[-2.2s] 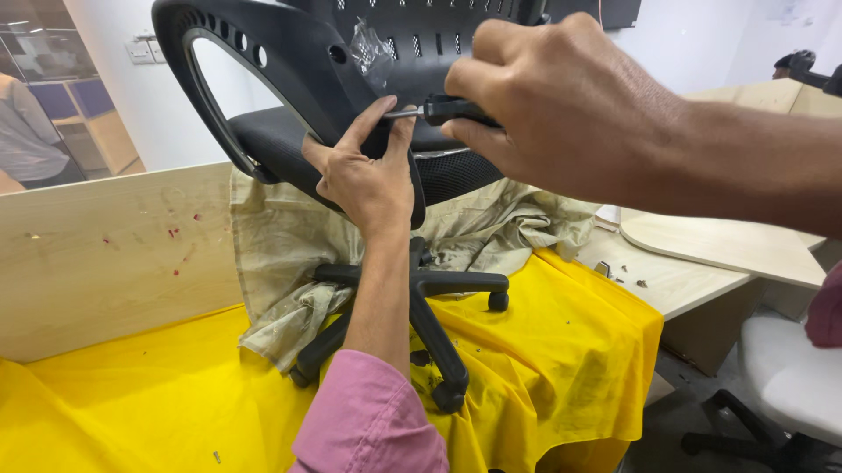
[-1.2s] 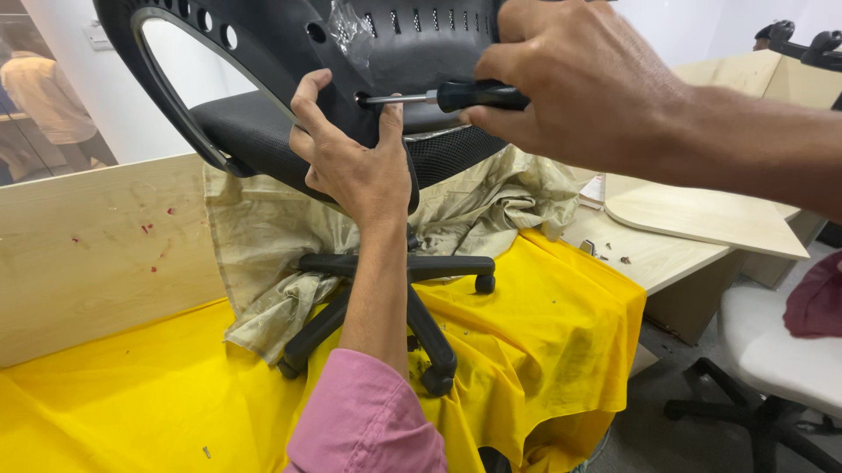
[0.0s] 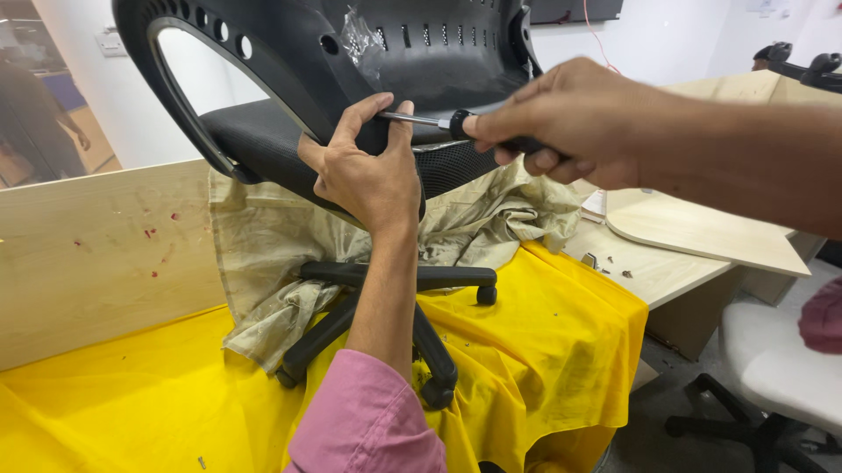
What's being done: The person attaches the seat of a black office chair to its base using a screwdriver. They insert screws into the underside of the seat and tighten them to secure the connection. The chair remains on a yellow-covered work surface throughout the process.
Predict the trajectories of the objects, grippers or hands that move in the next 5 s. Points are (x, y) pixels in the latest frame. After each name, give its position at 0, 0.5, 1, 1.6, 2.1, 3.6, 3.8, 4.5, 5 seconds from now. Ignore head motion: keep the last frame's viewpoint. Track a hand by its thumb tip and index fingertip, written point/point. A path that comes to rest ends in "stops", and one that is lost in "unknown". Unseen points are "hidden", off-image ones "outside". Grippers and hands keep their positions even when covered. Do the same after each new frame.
black-handled screwdriver: (467, 126) (476, 121) (455, 120) (460, 113) (454, 124) (471, 115) (492, 113) (487, 107) (465, 109)
left hand: (407, 111)/(386, 105) (410, 109)/(391, 103) (399, 109)/(382, 106) (402, 109)/(382, 104) (410, 111)/(389, 100) (414, 127)/(370, 86) (412, 116)/(367, 91) (416, 127)/(370, 83) (413, 129)/(367, 83)
right hand: (480, 139)/(497, 132) (472, 122)/(488, 111) (484, 152)/(489, 107) (473, 124)/(481, 71) (468, 155)/(494, 115) (465, 136)/(495, 122) (473, 100)/(495, 133) (473, 106)/(502, 138) (483, 129)/(500, 86)

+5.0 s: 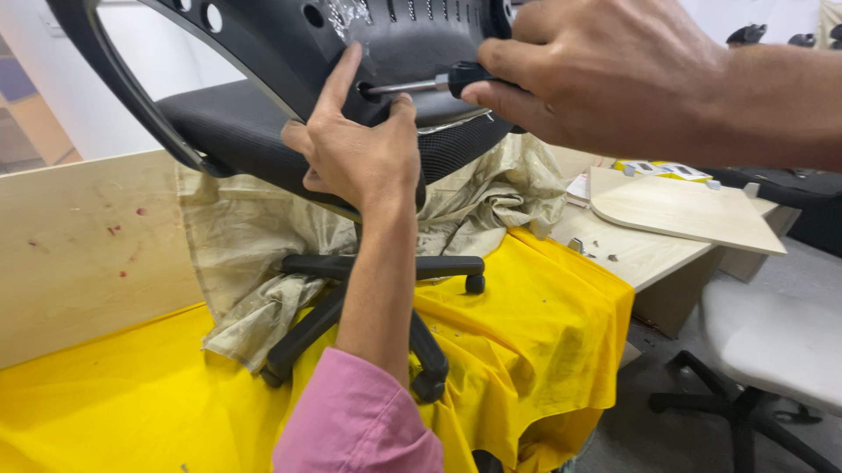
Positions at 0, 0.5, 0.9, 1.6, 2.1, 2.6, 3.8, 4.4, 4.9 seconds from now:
black-handled screwdriver: (467, 81) (480, 92) (474, 99) (490, 101) (474, 93) (470, 86) (476, 78) (487, 94) (468, 99)
right hand: (488, 104)/(506, 55) (504, 107)/(514, 82) (454, 95)/(470, 107) (495, 99)/(508, 120) (482, 109)/(496, 126) (494, 130)/(510, 74) (500, 112)/(528, 58) (499, 118)/(530, 104) (482, 100)/(511, 119)

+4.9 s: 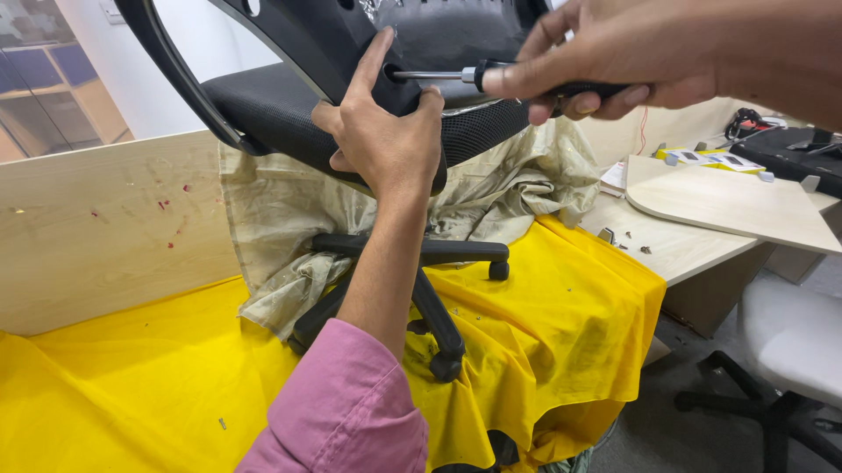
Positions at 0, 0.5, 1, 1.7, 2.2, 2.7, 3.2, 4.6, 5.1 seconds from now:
black-handled screwdriver: (493, 76) (510, 70) (507, 76) (499, 90) (511, 51) (493, 56) (494, 75) (499, 66) (496, 132)
left hand: (429, 98)/(383, 37) (432, 101)/(383, 34) (434, 100)/(387, 33) (432, 101)/(383, 36) (429, 83)/(299, 65) (387, 81)/(347, 58) (382, 77)/(343, 64) (377, 75)/(343, 65) (378, 89)/(346, 84)
right hand: (507, 77)/(537, 97) (499, 65)/(518, 104) (507, 102)/(546, 84) (510, 96)/(541, 99) (523, 87)/(532, 34) (504, 84)/(533, 46) (499, 95)/(521, 85) (466, 55)/(507, 103) (477, 150)/(521, 188)

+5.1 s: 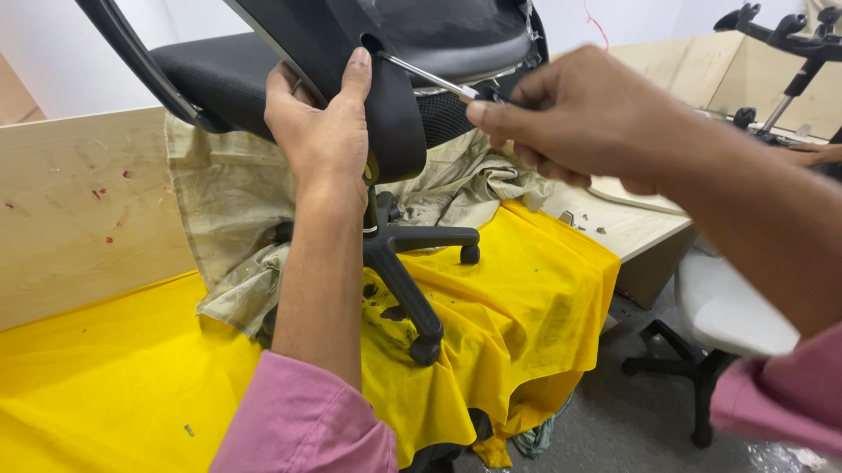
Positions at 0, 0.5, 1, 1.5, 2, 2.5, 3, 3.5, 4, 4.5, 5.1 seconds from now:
black-handled screwdriver: (484, 100) (550, 321) (597, 252) (601, 247) (593, 230) (558, 220) (554, 223) (561, 203) (545, 148) (534, 84) (522, 50)
small metal screw: (580, 227) (580, 227) (580, 227) (580, 227) (580, 227) hidden hidden hidden (533, 152) (476, 103) hidden
left hand: (357, 52)/(319, 47) (483, 295)/(477, 297) (594, 252)/(594, 257) (594, 241)/(601, 246) (586, 225)/(590, 234) (555, 227)/(553, 228) (550, 230)/(550, 233) (536, 185)/(533, 188) (553, 55)/(551, 60) (528, 49)/(519, 69) (524, 37)/(501, 48)
right hand: (466, 117)/(506, 159) (547, 307)/(534, 337) (600, 247)/(593, 269) (600, 242)/(598, 257) (587, 235)/(587, 241) (556, 224)/(560, 226) (556, 229)/(557, 229) (556, 207)/(561, 216) (530, 151)/(532, 155) (520, 83)/(518, 90) (508, 43)/(506, 55)

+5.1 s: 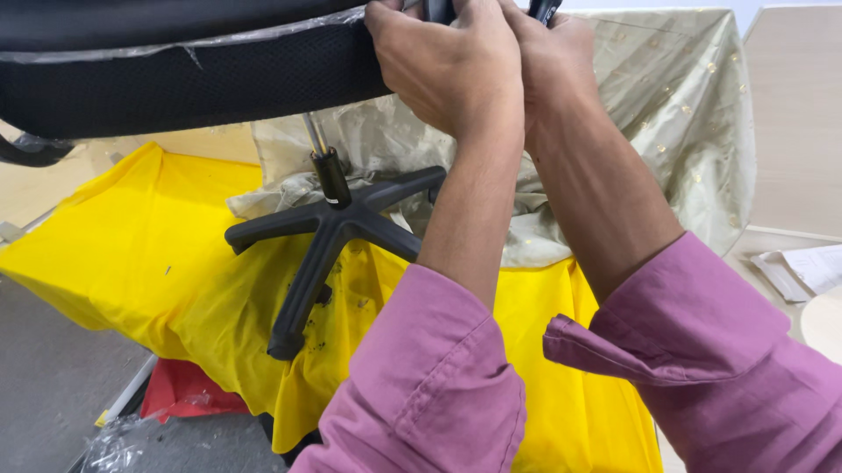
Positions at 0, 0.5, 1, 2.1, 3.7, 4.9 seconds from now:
black-handled screwdriver: (543, 9) outside outside outside hidden outside
left hand: outside outside/(429, 4) outside/(440, 6) outside outside/(431, 6) outside/(423, 17)
right hand: outside/(492, 16) outside outside outside unknown

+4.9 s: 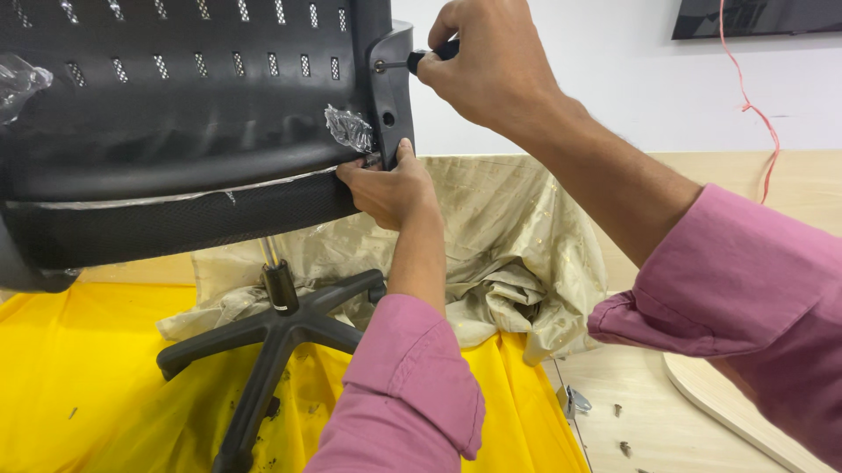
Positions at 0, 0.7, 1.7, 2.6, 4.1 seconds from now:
black-handled screwdriver: (428, 58) (424, 69) (416, 68) (433, 84) (447, 75)
left hand: (406, 144)/(368, 162) (407, 145)/(369, 161) (407, 144)/(368, 161) (412, 145)/(371, 162) (400, 66)/(438, 80)
right hand: (426, 61)/(439, 47) (422, 79)/(438, 66) (426, 81)/(438, 62) (447, 103)/(461, 90) (408, 48)/(414, 71)

